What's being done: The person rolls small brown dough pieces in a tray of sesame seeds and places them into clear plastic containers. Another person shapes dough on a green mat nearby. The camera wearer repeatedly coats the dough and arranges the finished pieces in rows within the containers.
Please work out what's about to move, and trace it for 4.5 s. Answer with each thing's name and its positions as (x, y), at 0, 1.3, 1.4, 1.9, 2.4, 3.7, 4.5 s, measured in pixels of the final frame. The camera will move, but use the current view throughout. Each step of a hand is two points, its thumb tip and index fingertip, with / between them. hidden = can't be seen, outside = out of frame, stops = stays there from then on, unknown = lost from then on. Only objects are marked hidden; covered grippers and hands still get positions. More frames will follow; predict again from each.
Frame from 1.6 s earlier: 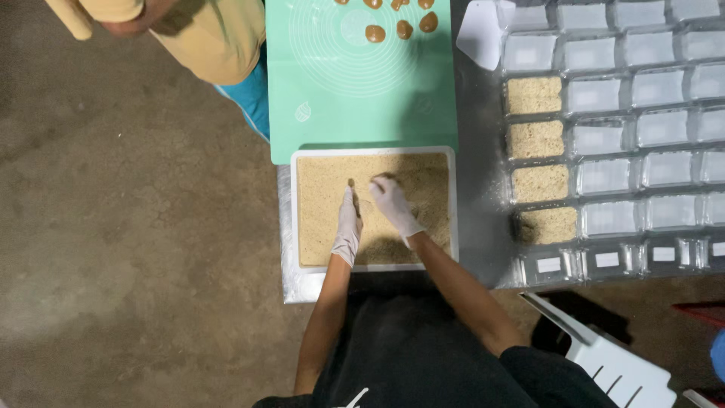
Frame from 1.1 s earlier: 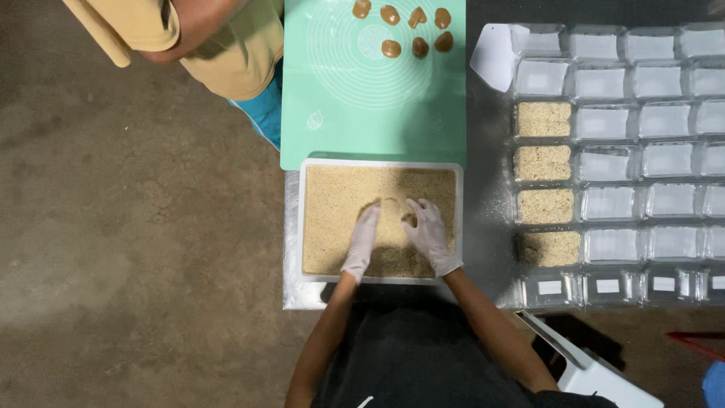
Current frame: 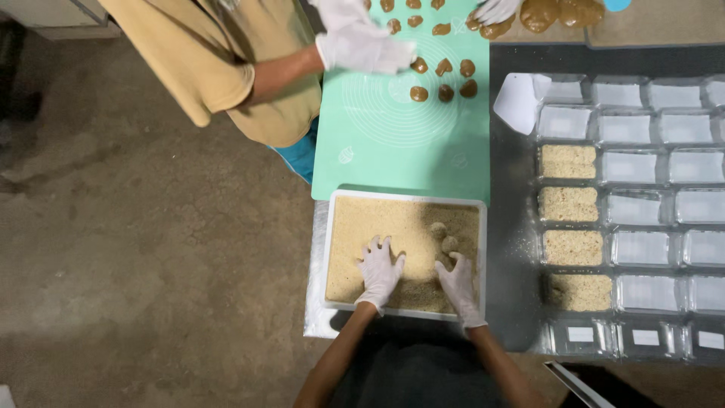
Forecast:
brown dough ball: hidden (374, 216) (374, 216) (374, 216) (407, 225) hidden (403, 240)
left hand: (404, 257)/(387, 238) (381, 243)/(381, 251) (374, 245)/(374, 251) (372, 235)/(361, 224) (391, 229)/(391, 226) (380, 232)/(387, 230) (390, 242)/(394, 236)
right hand: (436, 262)/(452, 252) (472, 232)/(471, 256) (471, 231)/(469, 242) (422, 248)/(427, 239) (408, 231)/(410, 226) (410, 230)/(407, 229) (402, 235)/(403, 229)

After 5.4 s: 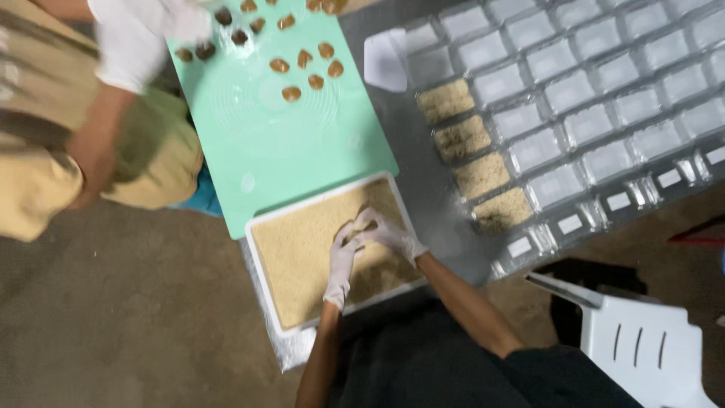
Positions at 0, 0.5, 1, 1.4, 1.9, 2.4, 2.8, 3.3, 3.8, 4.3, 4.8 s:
brown dough ball: (358, 231) (363, 234) (357, 235) (358, 241) (360, 248) stops
brown dough ball: hidden hidden hidden (268, 268) (287, 262) (304, 257) (316, 253) (326, 260) (315, 253) (321, 252) (329, 257)
left hand: (357, 238)/(352, 225) (359, 242)/(355, 230) (363, 258)/(368, 245) (312, 245)/(315, 235) (306, 264)/(307, 255) (307, 262)/(307, 251) (305, 256)/(311, 247) (307, 260)/(312, 248) (301, 257)/(312, 249) (308, 258)/(317, 248) (318, 253)/(321, 245)
right hand: (361, 238)/(360, 225) (363, 241)/(361, 228) (352, 241)/(345, 244) (356, 236)/(355, 236) (333, 261)/(333, 254) (346, 248)/(341, 243) (337, 258)/(329, 249) (345, 250)/(338, 242) (331, 252)/(327, 254) (333, 253)/(330, 251) (341, 248)/(337, 246)

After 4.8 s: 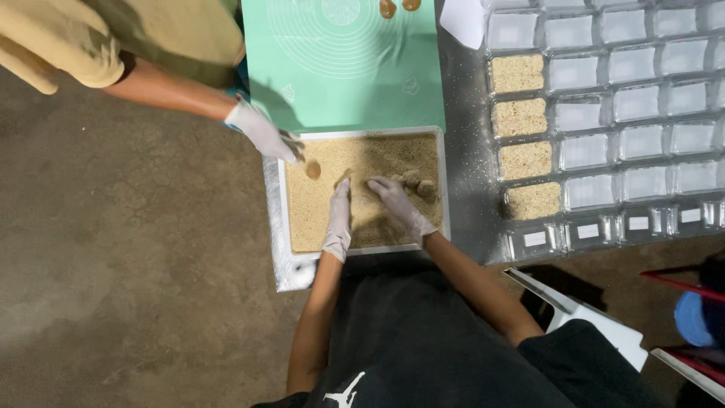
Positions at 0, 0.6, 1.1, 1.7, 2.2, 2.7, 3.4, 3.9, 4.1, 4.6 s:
brown dough ball: (356, 190) (360, 200) (355, 207) (355, 207) hidden hidden hidden hidden hidden hidden
brown dough ball: (313, 170) (313, 170) (322, 187) (325, 194) (341, 202) (367, 190) (389, 193) stops
left hand: (346, 183)/(350, 177) (369, 199)/(359, 188) (326, 191)/(319, 180) (332, 198)/(328, 193) (344, 209)/(333, 196) (366, 198)/(362, 185) (368, 189)/(378, 178) (383, 202)/(381, 188) (387, 203)/(385, 188) (379, 201)/(378, 187)
right hand: (374, 185)/(368, 182) (383, 193)/(388, 181) (372, 206)/(368, 203) (375, 209)/(373, 204) (359, 216)/(357, 201) (372, 192)/(378, 182) (380, 205)/(376, 191) (402, 201)/(403, 191) (417, 205)/(412, 201) (413, 209)/(415, 204)

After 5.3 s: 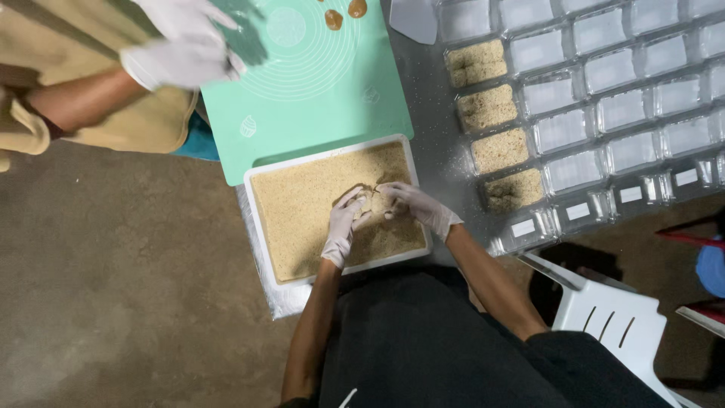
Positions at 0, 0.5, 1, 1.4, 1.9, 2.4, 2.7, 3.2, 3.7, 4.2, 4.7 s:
handful of sesame-coated dough balls: (378, 203) (385, 225) (443, 100) (445, 58) (447, 58) (448, 60) (447, 63) (455, 60) (457, 63) (452, 64) (444, 55)
left hand: (363, 201)/(362, 189) (369, 223)/(372, 215) (434, 96)/(431, 89) (444, 54)/(436, 48) (437, 51)/(435, 44) (452, 45)/(452, 38) (447, 59)/(445, 51) (465, 56)/(455, 43) (453, 60)/(454, 49) (442, 48)/(444, 41) (443, 20)/(440, 26)
right hand: (383, 193)/(378, 192) (395, 221)/(387, 217) (462, 92)/(449, 86) (453, 58)/(449, 44) (457, 52)/(449, 40) (467, 52)/(461, 43) (464, 52)/(459, 46) (468, 49)/(466, 45) (470, 41)/(466, 41) (470, 42)/(462, 35) (458, 37)/(458, 16)

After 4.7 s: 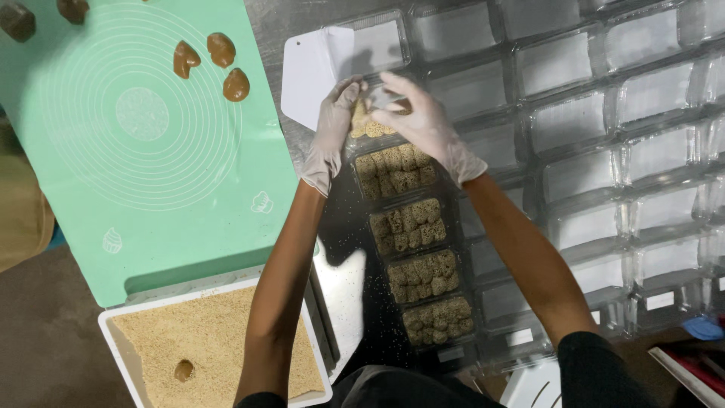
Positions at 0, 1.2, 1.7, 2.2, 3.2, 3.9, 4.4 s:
handful of sesame-coated dough balls: (374, 120) (379, 126) (381, 122) (394, 129) (379, 150) stops
brown dough ball: (183, 369) (183, 369) (183, 369) (183, 369) (183, 369) (257, 335) (285, 301)
brown dough ball: hidden hidden hidden (145, 352) (145, 352) (199, 396) (253, 341)
left hand: (358, 90)/(364, 84) (360, 136)/(364, 111) (354, 128)/(362, 109) (366, 134)/(380, 103) (253, 299)/(275, 309) (245, 353)/(231, 341) (267, 312)/(262, 302)
right hand: (379, 115)/(382, 81) (378, 126)/(386, 107) (400, 111)/(399, 109) (399, 121)/(398, 110) (357, 238)/(371, 257) (272, 341)/(260, 326) (302, 302)/(311, 280)

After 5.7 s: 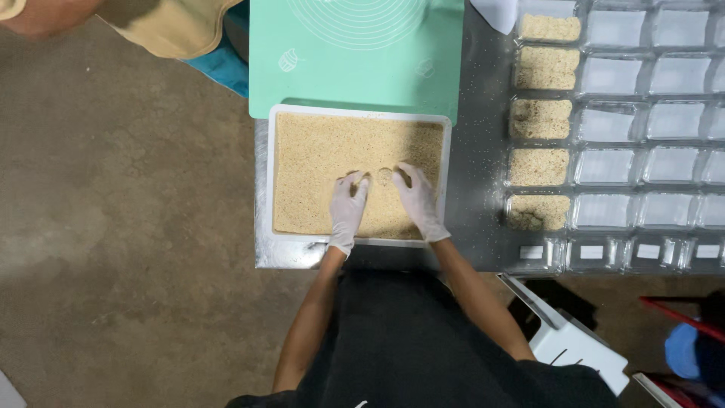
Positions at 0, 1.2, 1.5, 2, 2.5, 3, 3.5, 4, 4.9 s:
brown dough ball: (385, 176) (388, 177) (394, 175) (402, 172) (402, 172) (402, 172) (402, 172) hidden hidden
brown dough ball: (362, 179) (373, 174) (369, 177) (380, 171) (380, 171) (380, 171) (380, 171) hidden hidden
brown dough ball: hidden hidden hidden (296, 156) (303, 184) (343, 176) (363, 190) (368, 191) (378, 158)
left hand: (366, 184)/(359, 179) (377, 170)/(378, 163) (368, 171)/(371, 163) (364, 191)/(361, 184) (311, 181)/(308, 172) (328, 177)/(334, 169) (346, 182)/(355, 176) (370, 191)/(368, 180) (379, 161)/(379, 151)
right hand: (396, 178)/(399, 170) (384, 179)/(386, 170) (399, 169)/(398, 165) (394, 188)/(398, 185) (395, 193)/(398, 188) (355, 181)/(358, 173) (383, 188)/(382, 185) (377, 198)/(380, 172) (405, 161)/(400, 158)

